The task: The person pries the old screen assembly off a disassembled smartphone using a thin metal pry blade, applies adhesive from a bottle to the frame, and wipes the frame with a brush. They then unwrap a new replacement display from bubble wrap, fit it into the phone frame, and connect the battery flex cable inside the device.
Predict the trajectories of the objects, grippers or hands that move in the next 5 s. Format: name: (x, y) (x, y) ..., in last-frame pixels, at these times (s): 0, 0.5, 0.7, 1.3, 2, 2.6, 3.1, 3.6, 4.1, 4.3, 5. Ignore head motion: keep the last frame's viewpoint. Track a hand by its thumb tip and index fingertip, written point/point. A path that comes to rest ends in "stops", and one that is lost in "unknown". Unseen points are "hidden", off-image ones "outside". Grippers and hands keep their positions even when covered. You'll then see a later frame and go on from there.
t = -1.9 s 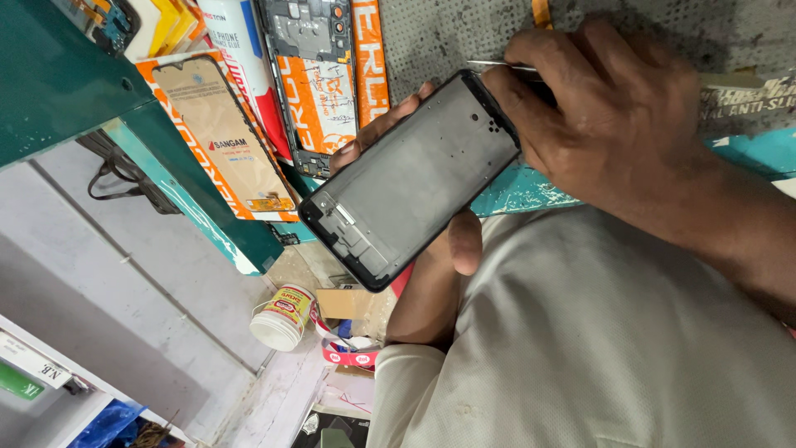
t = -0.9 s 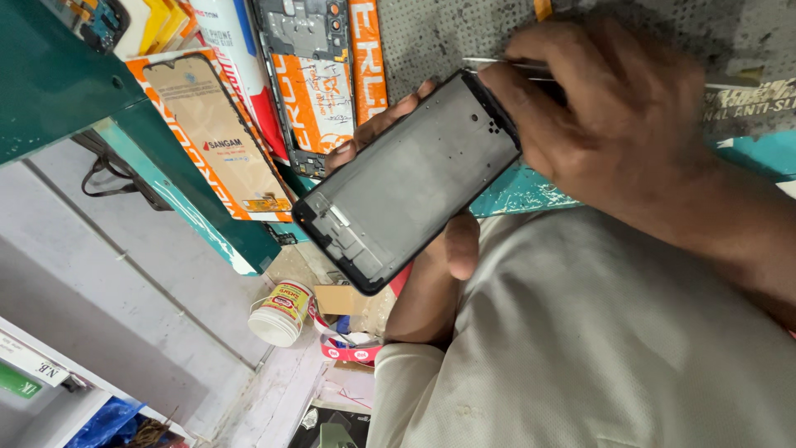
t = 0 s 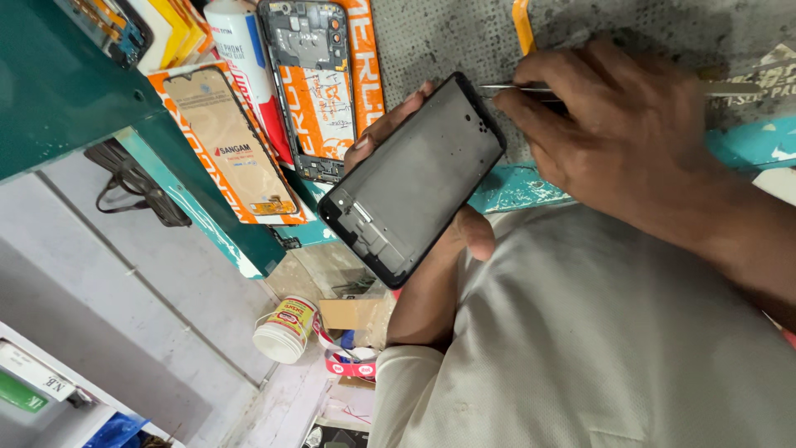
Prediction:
black phone frame with grey inner plate: (413, 180) (409, 179) (411, 179) (394, 177) (394, 249) (390, 187) (362, 173) (361, 218) (383, 212) (380, 230) (418, 160)
long metal tweezers: (553, 88) (559, 81) (555, 83) (608, 69) stops
green and black toothbrush: hidden hidden hidden hidden (658, 79) (670, 97) outside stops
left hand: (490, 259)/(396, 117) (488, 257)/(367, 131) (483, 255)/(374, 125) (430, 191)/(350, 126) (438, 374)/(337, 208) (384, 311)/(324, 127) (364, 302)/(296, 112) (389, 309)/(283, 136) (472, 224)/(404, 110) (465, 268)/(380, 122) (515, 219)/(363, 130)
right hand: (534, 118)/(509, 95) (513, 102)/(505, 89) (518, 113)/(503, 88) (664, 47)/(634, 2) (643, 71)/(619, 48) (626, 88)/(600, 71) unknown

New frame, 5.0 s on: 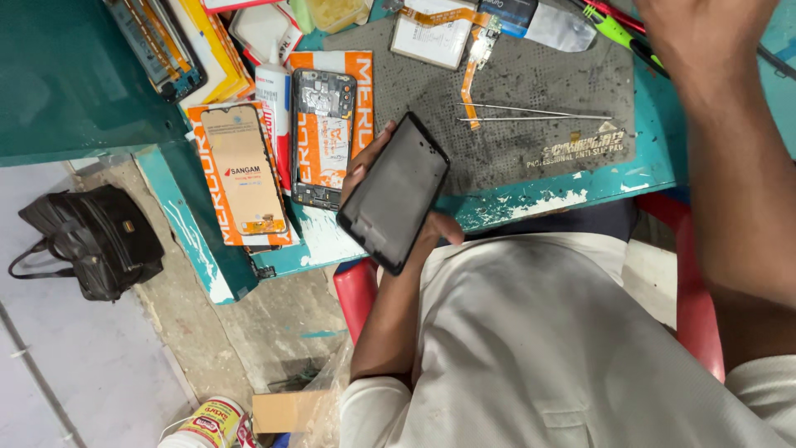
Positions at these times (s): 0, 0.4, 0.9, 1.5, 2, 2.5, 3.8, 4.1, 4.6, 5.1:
long metal tweezers: (535, 115) (524, 115) (524, 131) (525, 150) (504, 167) (503, 164) (506, 150) (514, 161) (510, 167) (510, 167)
left hand: (467, 246)/(355, 166) (471, 237)/(371, 152) (475, 242)/(370, 155) (470, 250)/(361, 158) (439, 243)/(340, 156) (458, 262)/(353, 169) (459, 264)/(353, 172) (474, 267)/(366, 179) (483, 269)/(375, 185) (484, 268)/(374, 186)

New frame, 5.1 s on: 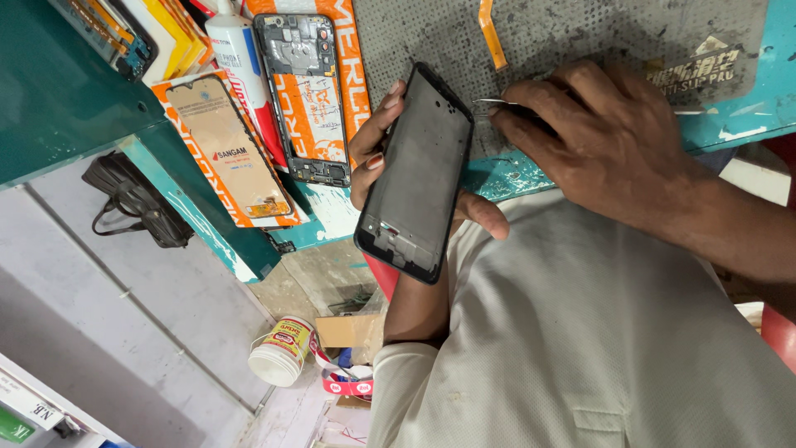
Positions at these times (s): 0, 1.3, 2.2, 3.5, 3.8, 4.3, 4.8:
black phone frame with grey inner plate: (414, 173) (404, 168) (425, 173) (453, 192) stops
long metal tweezers: (553, 107) (538, 97) (559, 99) (552, 115) (551, 115) (556, 109) (547, 108)
left hand: (518, 237)/(372, 163) (500, 238)/(364, 147) (528, 225)/(390, 165) (553, 208)/(428, 210) stops
right hand: (524, 135)/(509, 110) (502, 125)/(485, 91) (540, 144)/(517, 114) (522, 153)/(506, 125) (525, 153)/(504, 122) (527, 149)/(500, 123) (516, 151)/(500, 117)

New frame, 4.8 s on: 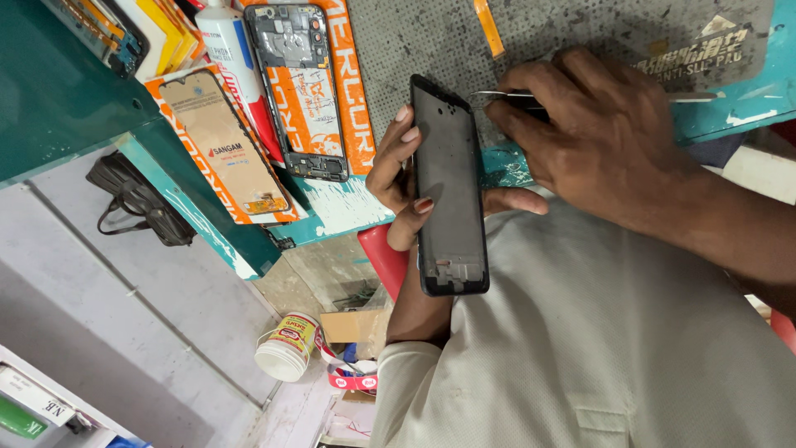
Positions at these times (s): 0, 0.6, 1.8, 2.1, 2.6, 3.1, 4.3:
black phone frame with grey inner plate: (448, 184) (418, 177) (404, 173) (409, 166) (362, 191) (342, 73) (346, 106)
long metal tweezers: (547, 97) (542, 93) (527, 87) (510, 88) (534, 33) (574, 39) (574, 39)
green and black toothbrush: hidden hidden hidden hidden outside outside (696, 45)
left hand: (553, 200)/(423, 201) (521, 224)/(376, 164) (509, 217)/(368, 163) (504, 212)/(365, 154) (398, 272)/(292, 158) (372, 62)/(262, 10) (408, 81)/(283, 39)
right hand: (516, 141)/(500, 107) (500, 124)/(487, 96) (497, 119)/(479, 92) (496, 106)/(465, 75) (551, 26)/(521, 1) outside (592, 93)/(605, 65)

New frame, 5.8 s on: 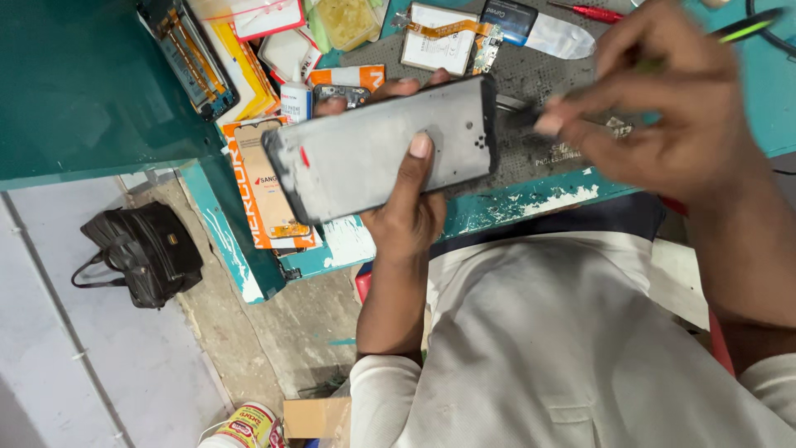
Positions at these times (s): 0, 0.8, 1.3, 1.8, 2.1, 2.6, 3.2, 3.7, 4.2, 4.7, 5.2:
black phone frame with grey inner plate: (381, 149) (401, 153) (417, 153) (425, 144) (471, 150) (499, 159) (467, 128) (478, 135) (426, 123) (416, 131) (480, 155)
green and black toothbrush: (647, 67) (646, 71) (606, 76) (653, 45) (573, 32) (522, 43) (660, 90) (568, 58) (570, 113) (597, 92) (545, 79)
left hand: (429, 146)/(353, 108) (450, 151)/(385, 103) (467, 156)/(411, 103) (466, 157)/(419, 89) (510, 169)/(490, 111) (531, 189)/(535, 153) (507, 150)/(439, 48) (535, 170)/(531, 125) (419, 234)/(392, 52) (364, 228)/(397, 40) (447, 215)/(503, 147)
right hand: (548, 147)/(552, 122) (555, 151)/(566, 127) (522, 173)/(540, 148) (588, 122)/(603, 94) (562, 68)/(571, 55) (475, 101)/(499, 73) (572, 135)/(606, 118) (483, 110)/(504, 92) (490, 177)/(514, 158) (524, 167)/(545, 144) (470, 146)/(489, 124)

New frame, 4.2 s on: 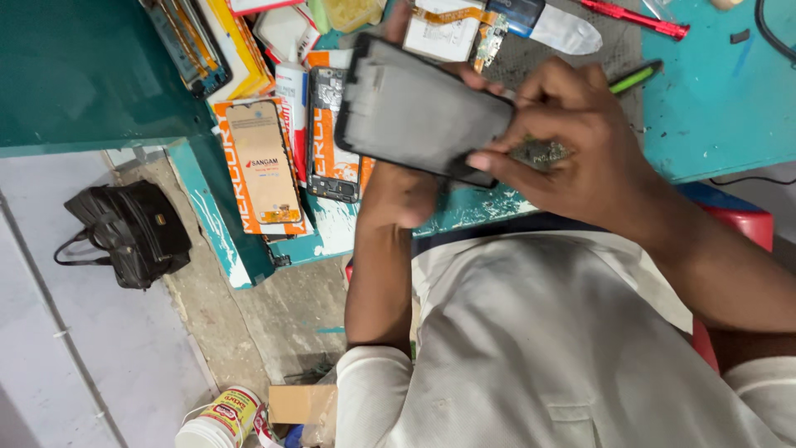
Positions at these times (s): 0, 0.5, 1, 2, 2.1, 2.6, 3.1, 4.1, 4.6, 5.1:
black phone frame with grey inner plate: (425, 112) (414, 120) (478, 148) (469, 121) (463, 122) (388, 111) (397, 123) (453, 125) (394, 116) (390, 120)
green and black toothbrush: (572, 109) (601, 89) (550, 72) (582, 37) (553, 67) (567, 125) (673, 40) (595, 125) (647, 168) (685, 101)
left hand: (412, 226)/(393, 35) (356, 217)/(399, 24) (441, 208)/(501, 141) (456, 228)/(461, 92) (486, 218)/(482, 123) (341, 237)/(326, 27) (322, 231)/(349, 33) (471, 253)/(403, 49) (379, 240)/(317, 38) (354, 245)/(320, 44)
right hand: (487, 172)/(513, 152) (522, 163)/(545, 140) (469, 138)/(490, 116) (511, 88)/(544, 75) (463, 116)/(502, 101) (497, 171)/(520, 155) (627, 54)/(634, 49) (646, 116)/(665, 90) (655, 154)/(686, 135) (678, 97)/(690, 75)

